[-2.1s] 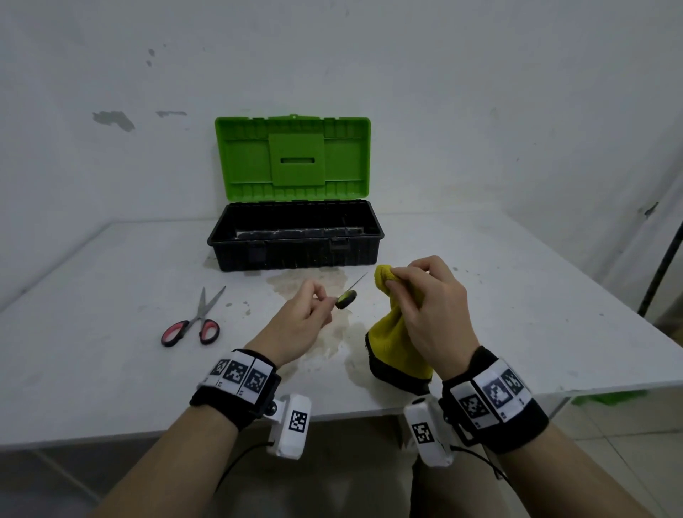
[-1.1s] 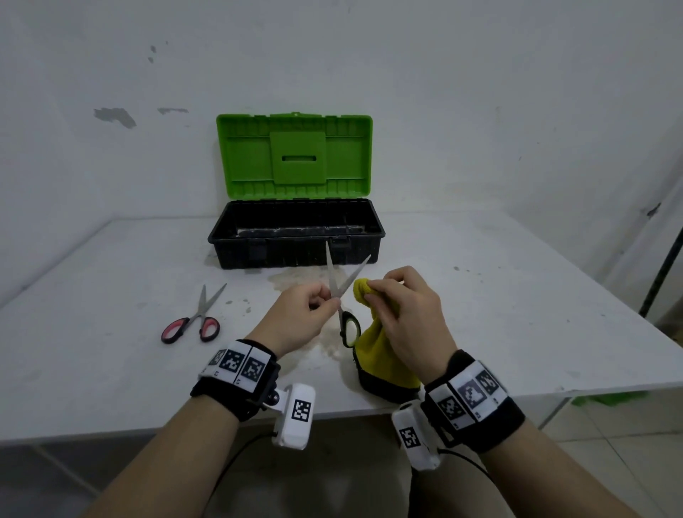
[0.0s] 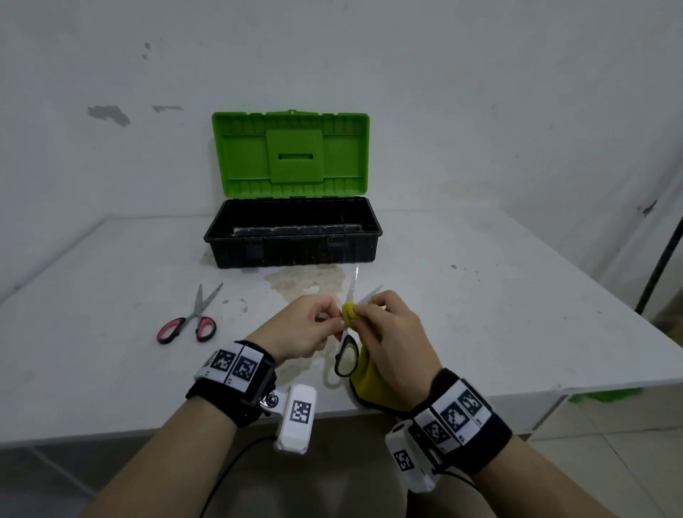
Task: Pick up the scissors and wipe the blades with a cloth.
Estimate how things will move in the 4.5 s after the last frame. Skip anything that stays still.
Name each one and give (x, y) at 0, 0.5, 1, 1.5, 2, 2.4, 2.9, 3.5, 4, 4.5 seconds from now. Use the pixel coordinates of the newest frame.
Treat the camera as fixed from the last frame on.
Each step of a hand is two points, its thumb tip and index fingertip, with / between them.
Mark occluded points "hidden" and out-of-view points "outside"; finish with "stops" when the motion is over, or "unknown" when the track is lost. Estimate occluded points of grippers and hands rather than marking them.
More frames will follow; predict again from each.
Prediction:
green and black handled scissors: (347, 324) (351, 327) (344, 323) (345, 325) (346, 324) (348, 328) (352, 328) (347, 326) (351, 318) (337, 302)
yellow and dark gray cloth: (368, 368) (373, 364) (393, 339) (406, 341) (405, 338) (383, 358) (377, 366) (378, 361) (383, 368) (387, 358)
left hand: (346, 319)/(341, 327) (352, 323)/(344, 330) (344, 324)/(338, 331) (348, 328)/(338, 334) (347, 329)/(338, 335) (351, 332)/(338, 336) (351, 329)/(342, 334) (348, 329)/(335, 334) (349, 327)/(343, 325) (331, 309)/(327, 304)
right hand: (352, 318)/(352, 314) (363, 312)/(364, 310) (387, 293)/(387, 290) (407, 284)/(403, 286) (403, 282)/(401, 281) (379, 303)/(377, 303) (367, 314)/(367, 312) (372, 311)/(371, 309) (376, 307)/(375, 303) (380, 300)/(377, 296)

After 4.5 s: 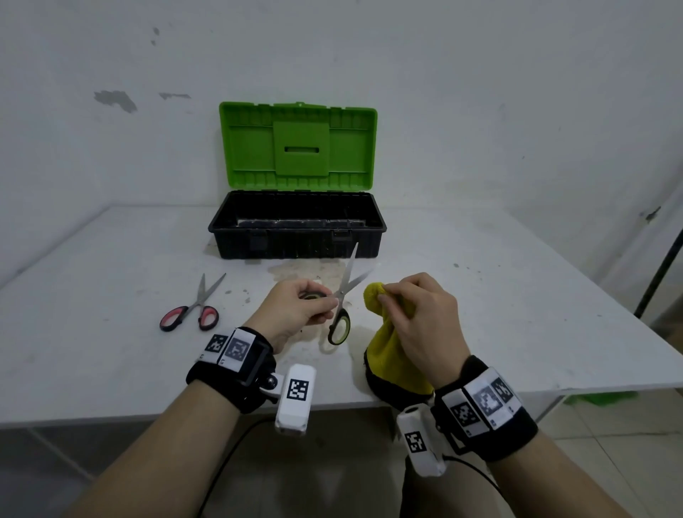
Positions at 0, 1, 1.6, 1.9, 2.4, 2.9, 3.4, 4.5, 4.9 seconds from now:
yellow and dark gray cloth: (390, 352) (383, 353) (381, 354) (382, 355) (381, 356) (379, 353) (369, 359) (381, 344) (405, 324)
left hand: (334, 302)/(331, 298) (336, 295)/(332, 292) (325, 286)/(332, 289) (318, 280)/(324, 284) (336, 292)/(332, 293) (328, 279)/(334, 292) (344, 286)/(340, 309) (346, 283)/(347, 299) (337, 289)/(338, 303)
right hand: (384, 295)/(381, 291) (377, 295)/(375, 291) (374, 297)/(372, 292) (377, 299)/(373, 293) (374, 300)/(372, 295) (371, 300)/(368, 293) (358, 304)/(358, 298) (373, 289)/(374, 284) (410, 272)/(409, 271)

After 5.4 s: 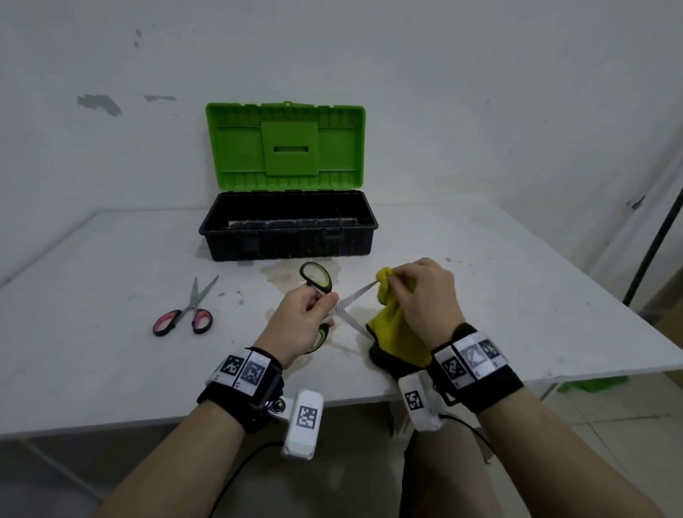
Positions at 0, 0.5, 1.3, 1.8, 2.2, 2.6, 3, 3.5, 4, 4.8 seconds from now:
yellow and dark gray cloth: (393, 326) (387, 336) (410, 315) (395, 337) (372, 361) (379, 348) (355, 352) (361, 349) (361, 342) (348, 357)
left hand: (333, 293)/(334, 307) (338, 290)/(337, 306) (323, 285)/(324, 303) (303, 285)/(316, 294) (312, 272)/(323, 285) (293, 277)/(304, 287) (311, 291)/(318, 294) (324, 277)/(323, 295) (302, 274)/(312, 294) (301, 271)/(310, 290)
right hand: (390, 275)/(389, 277) (375, 282)/(373, 283) (410, 266)/(410, 264) (385, 282)/(386, 278) (348, 309)/(346, 306) (371, 294)/(372, 287) (348, 299)/(346, 292) (356, 300)/(354, 293) (352, 292)/(349, 287) (337, 312)/(332, 309)

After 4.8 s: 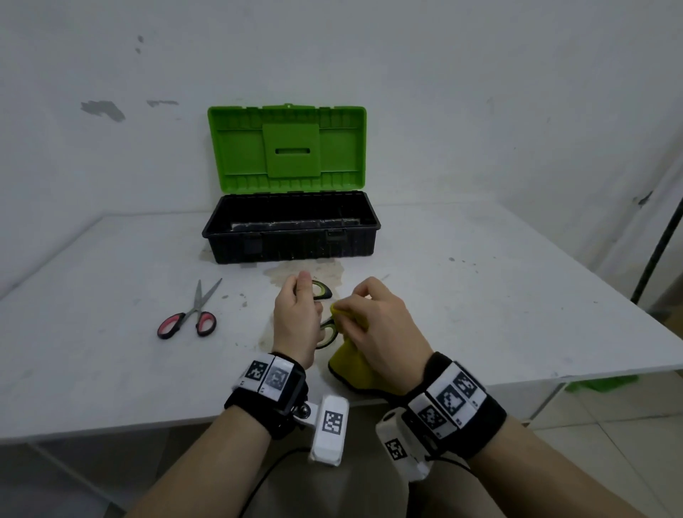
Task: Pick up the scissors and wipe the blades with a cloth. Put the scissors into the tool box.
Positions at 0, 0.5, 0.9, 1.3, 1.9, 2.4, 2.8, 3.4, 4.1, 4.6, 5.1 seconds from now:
green and black handled scissors: (329, 309) (333, 303) (335, 305) (337, 310) (338, 274) (358, 265) (377, 242) (360, 248) (317, 189) hidden hidden
yellow and dark gray cloth: (350, 359) (348, 361) (351, 361) (363, 355) (433, 307) (428, 299) stops
left hand: (303, 273)/(313, 292) (315, 274)/(323, 298) (319, 273)/(327, 296) (313, 276)/(322, 299) (292, 252)/(308, 270) (310, 245)/(329, 261) (335, 256)/(351, 260) (348, 280)/(350, 281) (248, 201)/(240, 194) (212, 226)/(210, 217) (214, 225)/(211, 217)
right hand: (339, 314)/(334, 310) (342, 307)/(340, 307) (346, 307)/(349, 305) (355, 304)/(357, 304) (430, 264)/(432, 267) (389, 276)/(395, 284) (384, 262)/(381, 274) (369, 261)/(382, 261) (316, 197)/(334, 215) (284, 221)/(290, 223) (288, 234)/(292, 227)

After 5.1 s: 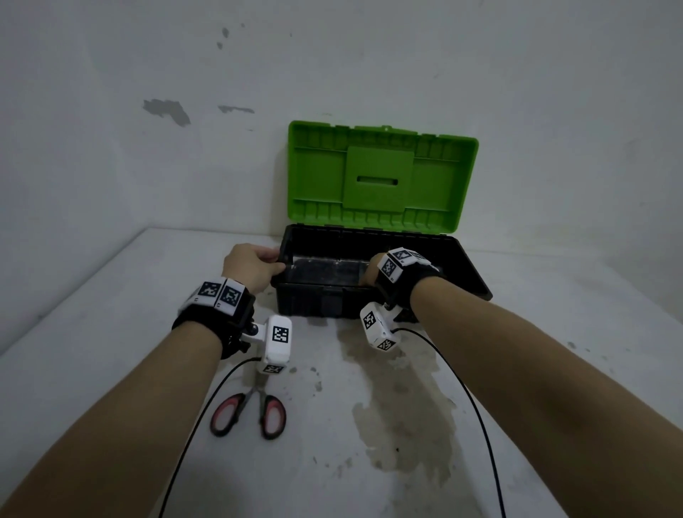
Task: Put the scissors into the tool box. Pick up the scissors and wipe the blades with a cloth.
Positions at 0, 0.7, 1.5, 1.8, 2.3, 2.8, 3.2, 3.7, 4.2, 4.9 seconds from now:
red and black handled scissors: (256, 391) (260, 390) (435, 459) (508, 469) (491, 467) (490, 485) (482, 475) (489, 480) (509, 495) (518, 502)
yellow and dark gray cloth: (681, 507) (681, 507) outside outside outside outside outside outside outside outside
left hand: (281, 267)/(277, 254) (256, 375)/(239, 362) (404, 444)/(415, 464) (484, 464)/(486, 478) (476, 467)/(471, 473) (490, 495)/(483, 506) (485, 488)/(471, 494) (490, 486)/(477, 496) (501, 495)/(494, 510) (510, 497)/(497, 515)
right hand: (372, 290)/(373, 278) (460, 356)/(463, 360) (584, 414)/(581, 420) (587, 463)/(570, 450) (532, 476)/(516, 467) (541, 481)/(540, 461) (557, 479)/(561, 463) (511, 463)/(498, 454) (522, 489)/(508, 471) (524, 482)/(512, 469)

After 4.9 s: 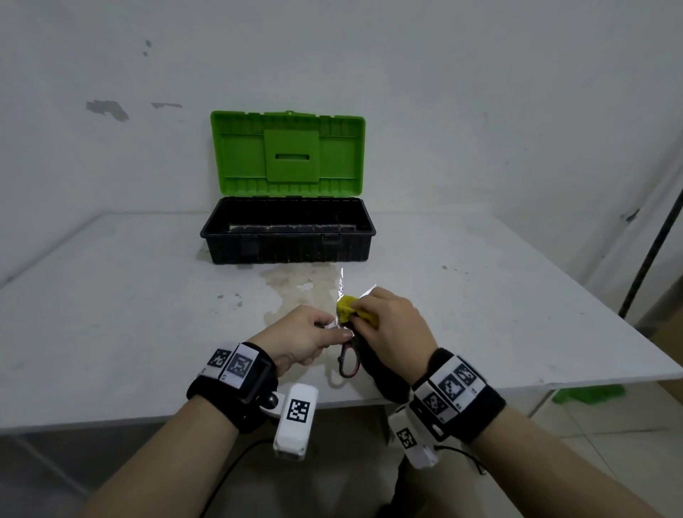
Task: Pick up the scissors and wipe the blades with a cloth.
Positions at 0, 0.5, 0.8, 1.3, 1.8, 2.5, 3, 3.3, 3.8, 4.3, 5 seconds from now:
red and black handled scissors: (343, 326) (334, 313) (327, 308) (333, 298) (337, 314) (330, 315) (329, 311) (331, 314) (341, 339) (327, 317) (328, 317)
yellow and dark gray cloth: (370, 352) (401, 324) (406, 323) (402, 317) (399, 337) (396, 349) (400, 347) (401, 345) (374, 347) (382, 342) (354, 352)
left hand: (349, 334)/(334, 339) (328, 325)/(328, 325) (321, 316)/(320, 310) (327, 307)/(319, 299) (327, 303)/(321, 303) (312, 281)/(315, 291) (303, 279)/(311, 288) (301, 281)/(311, 294) (330, 289)/(335, 304) (302, 273)/(312, 287) (290, 276)/(306, 289)
right hand: (350, 317)/(347, 314) (392, 281)/(391, 283) (396, 279)/(395, 282) (393, 267)/(391, 269) (380, 293)/(383, 294) (365, 313)/(374, 311) (371, 306)/(379, 306) (373, 303)/(380, 304) (348, 320)/(343, 309) (359, 306)/(360, 301) (336, 321)/(340, 315)

